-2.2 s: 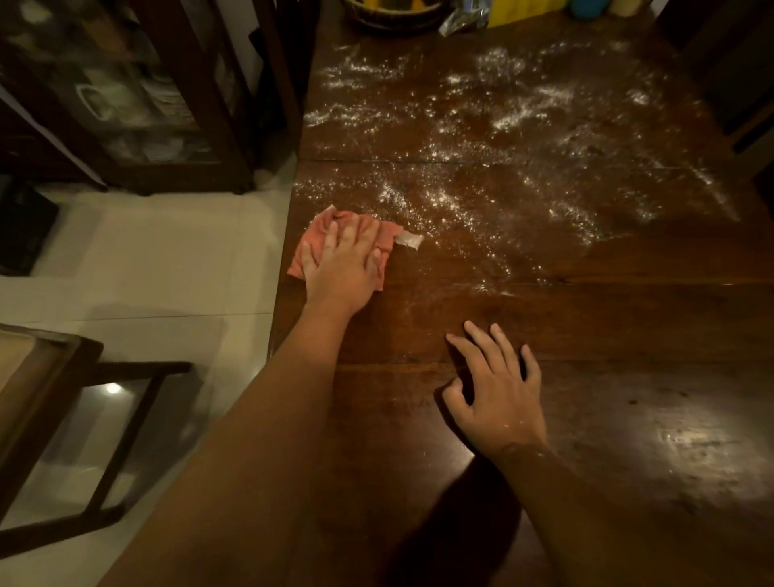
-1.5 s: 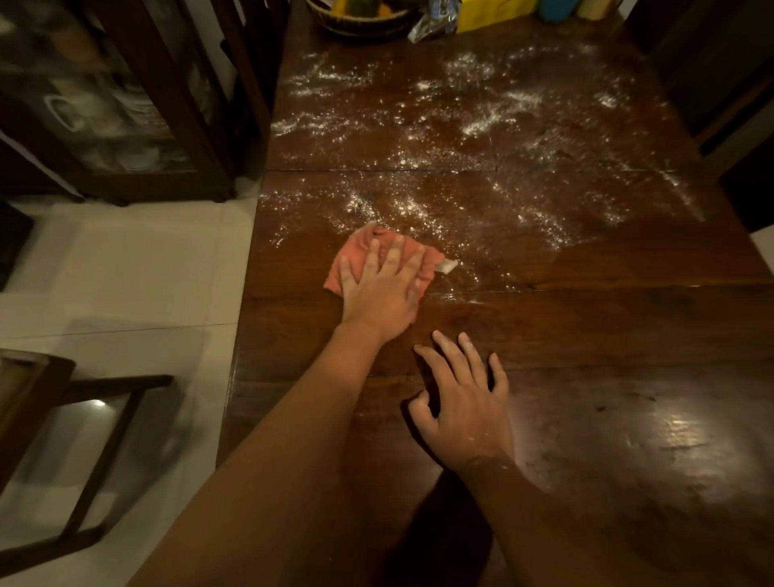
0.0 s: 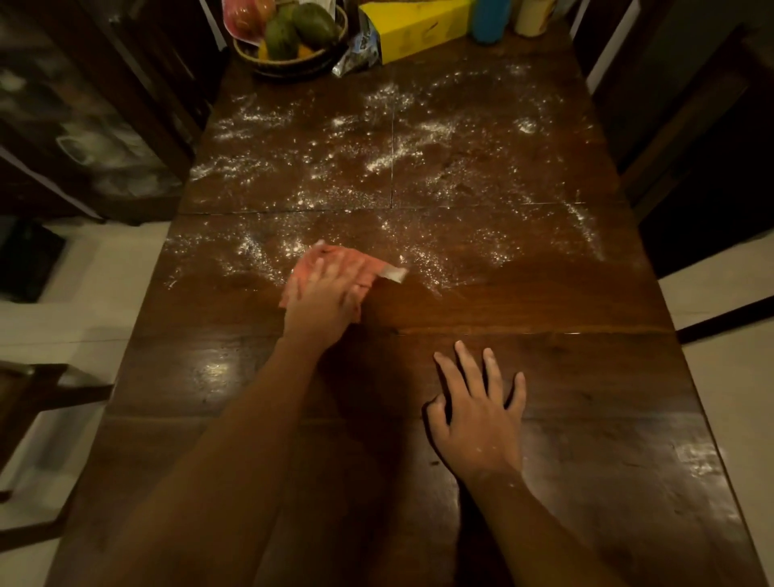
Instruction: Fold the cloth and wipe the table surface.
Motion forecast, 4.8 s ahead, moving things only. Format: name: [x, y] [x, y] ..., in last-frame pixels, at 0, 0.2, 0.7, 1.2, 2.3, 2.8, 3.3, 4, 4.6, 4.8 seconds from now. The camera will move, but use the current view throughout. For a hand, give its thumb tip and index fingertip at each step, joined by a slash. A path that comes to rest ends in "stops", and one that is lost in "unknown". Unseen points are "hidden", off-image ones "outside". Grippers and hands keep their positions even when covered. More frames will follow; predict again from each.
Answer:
orange-pink cloth with white tag: [335, 277] [304, 295] [232, 254] [244, 263] [281, 244] [268, 233] [188, 230] [269, 203] [266, 258] [341, 260]
left hand: [355, 282]/[358, 256] [335, 301]/[329, 271] [257, 254]/[253, 230] [265, 274]/[269, 244] [308, 252]/[308, 224] [284, 252]/[287, 218] [213, 232]/[204, 207] [288, 205]/[287, 182] [283, 266]/[283, 239] [363, 273]/[348, 239]
right hand: [440, 397]/[441, 355] [433, 400]/[437, 359] [333, 358]/[326, 320] [336, 358]/[330, 325] [327, 344]/[325, 307] [328, 342]/[325, 305] [327, 342]/[324, 305] [328, 342]/[324, 304] [369, 358]/[355, 328] [459, 365]/[451, 326]

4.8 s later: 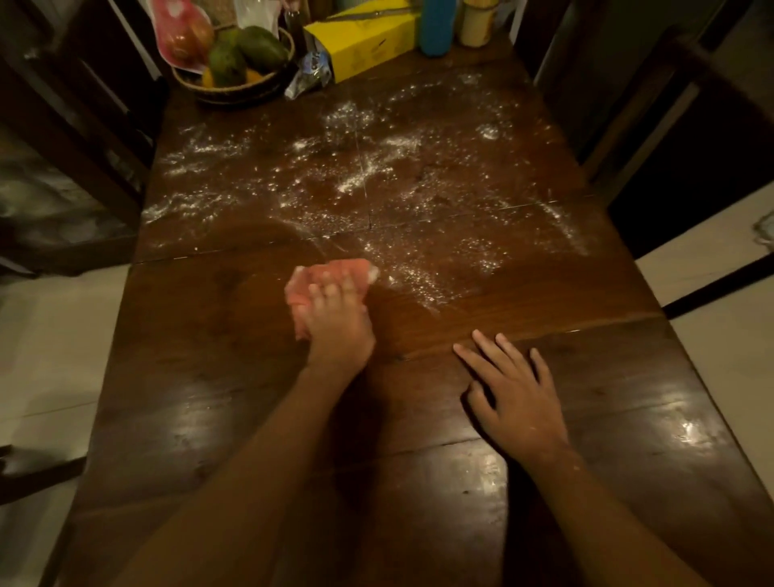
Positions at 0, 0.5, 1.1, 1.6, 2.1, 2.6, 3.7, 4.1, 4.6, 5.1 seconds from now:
orange-pink cloth with white tag: [329, 290] [421, 268] [438, 244] [454, 246] [467, 325] [501, 323] [528, 218] [551, 197] [509, 240] [542, 273]
left hand: [354, 301]/[333, 267] [448, 286]/[455, 256] [458, 254]/[459, 220] [467, 258]/[482, 232] [489, 353]/[509, 329] [384, 318]/[394, 291] [385, 316]/[394, 289] [386, 316]/[393, 289] [386, 316]/[393, 289] [378, 315]/[388, 283]
right hand: [472, 383]/[457, 344] [476, 386]/[460, 347] [479, 379]/[480, 330] [482, 376]/[480, 332] [510, 361]/[522, 337] [470, 340]/[478, 302] [517, 236]/[505, 212] [532, 211]/[526, 187] [501, 257]/[485, 228] [532, 298]/[520, 260]

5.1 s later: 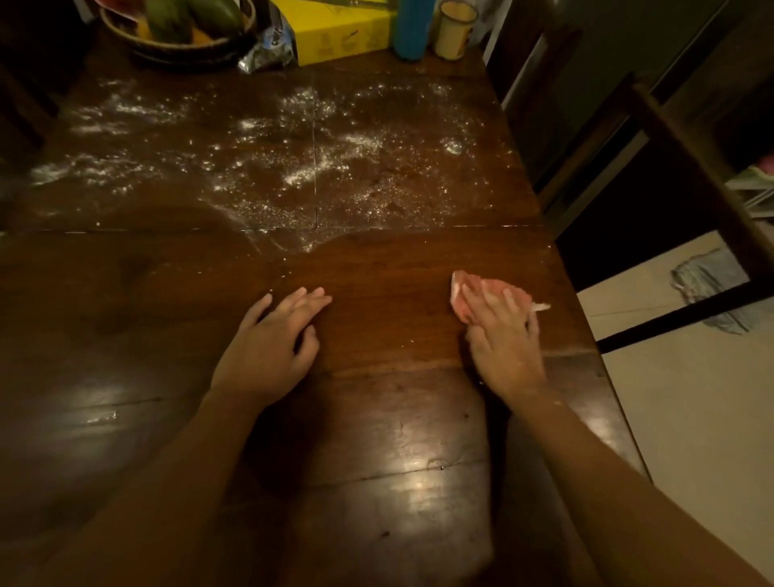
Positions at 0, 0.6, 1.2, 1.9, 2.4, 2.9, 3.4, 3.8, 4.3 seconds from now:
orange-pink cloth with white tag: [490, 298] [381, 392] [312, 393] [195, 446] [196, 356] [187, 250] [155, 209] [113, 188] [57, 174]
left hand: [311, 326]/[327, 291] [191, 462]/[215, 409] [8, 486]/[33, 413] [8, 359]/[62, 301] [29, 307]/[83, 272] [29, 306]/[78, 267] [16, 272]/[62, 257] [42, 137]/[85, 118] [20, 130]/[83, 114]
right hand: [477, 322]/[469, 282] [346, 408]/[347, 370] [272, 407]/[291, 362] [138, 455]/[195, 416] [162, 360]/[204, 329] [167, 274]/[181, 243] [138, 232]/[148, 204] [98, 209]/[106, 181] [48, 203]/[37, 174]

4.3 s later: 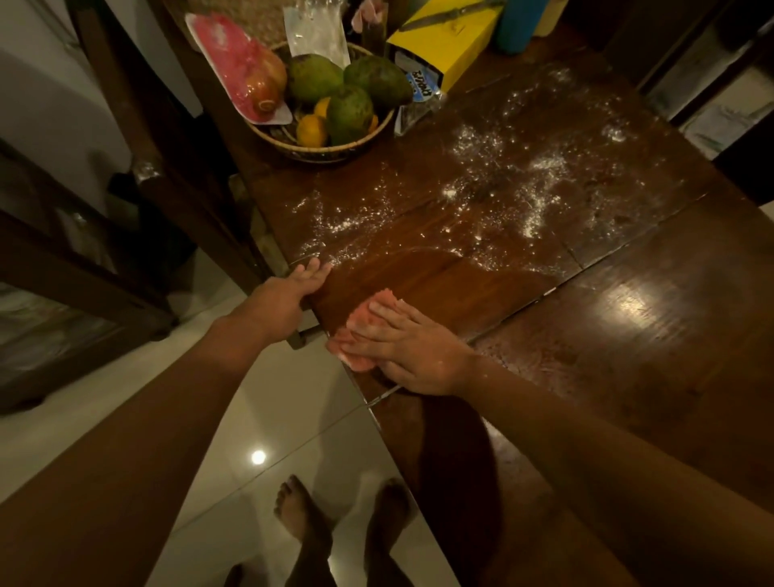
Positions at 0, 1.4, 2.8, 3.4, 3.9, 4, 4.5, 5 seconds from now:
orange-pink cloth with white tag: [366, 329] [482, 327] [506, 279] [495, 237] [423, 229] [436, 227] [413, 207] [378, 190]
left hand: [283, 299]/[325, 256] [413, 331]/[418, 282] stops
right hand: [381, 360]/[346, 338] [468, 356]/[454, 327] [506, 307]/[486, 276] [486, 256]/[473, 225] [425, 255]/[402, 229] [442, 250]/[419, 221] [419, 229]/[395, 206] [389, 212]/[358, 195]

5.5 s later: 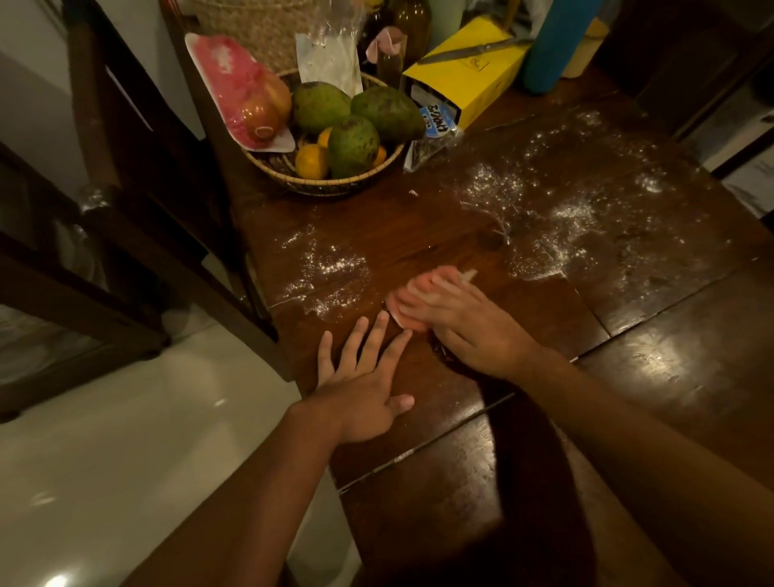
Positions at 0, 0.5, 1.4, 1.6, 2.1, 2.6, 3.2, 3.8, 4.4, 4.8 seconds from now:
orange-pink cloth with white tag: [424, 298] [457, 391] [414, 437] [445, 338] [443, 349] [479, 398] [346, 431] [432, 315] [413, 214] [400, 216]
left hand: [409, 395]/[410, 330] [408, 393]/[397, 322] [364, 393]/[376, 302] [364, 389]/[361, 309] [321, 376]/[331, 315] [341, 376]/[362, 336] [323, 368]/[354, 326] [326, 375]/[350, 330] [264, 268]/[265, 222] [266, 261]/[268, 223]
right hand: [435, 324]/[404, 301] [470, 428]/[435, 395] [420, 487]/[384, 444] [432, 367]/[417, 324] [432, 375]/[416, 337] [467, 423]/[451, 377] [337, 487]/[316, 445] [407, 329]/[406, 292] [399, 235]/[394, 202] [409, 237]/[386, 209]

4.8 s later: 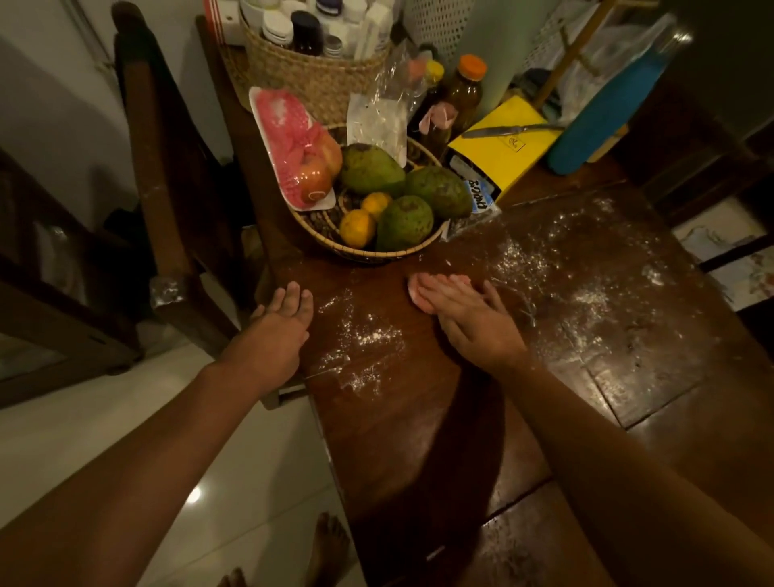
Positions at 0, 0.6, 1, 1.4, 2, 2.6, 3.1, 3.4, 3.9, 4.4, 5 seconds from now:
orange-pink cloth with white tag: [439, 292] [401, 295] [351, 279] [336, 273] [328, 299] [297, 265] [351, 302] [364, 340] [363, 416] [318, 301] [324, 277]
left hand: [301, 325]/[305, 283] [300, 328]/[303, 285] [291, 336]/[303, 282] [284, 347]/[306, 297] [358, 306]/[356, 267] [351, 279]/[298, 243] [380, 317]/[377, 275] [374, 348]/[398, 319] [389, 463]/[394, 393] [348, 317]/[323, 277] [351, 286]/[339, 260]
right hand: [445, 313]/[425, 282] [401, 317]/[381, 285] [346, 303]/[325, 268] [327, 298]/[310, 263] [438, 367]/[424, 337] [445, 392]/[442, 353] stops

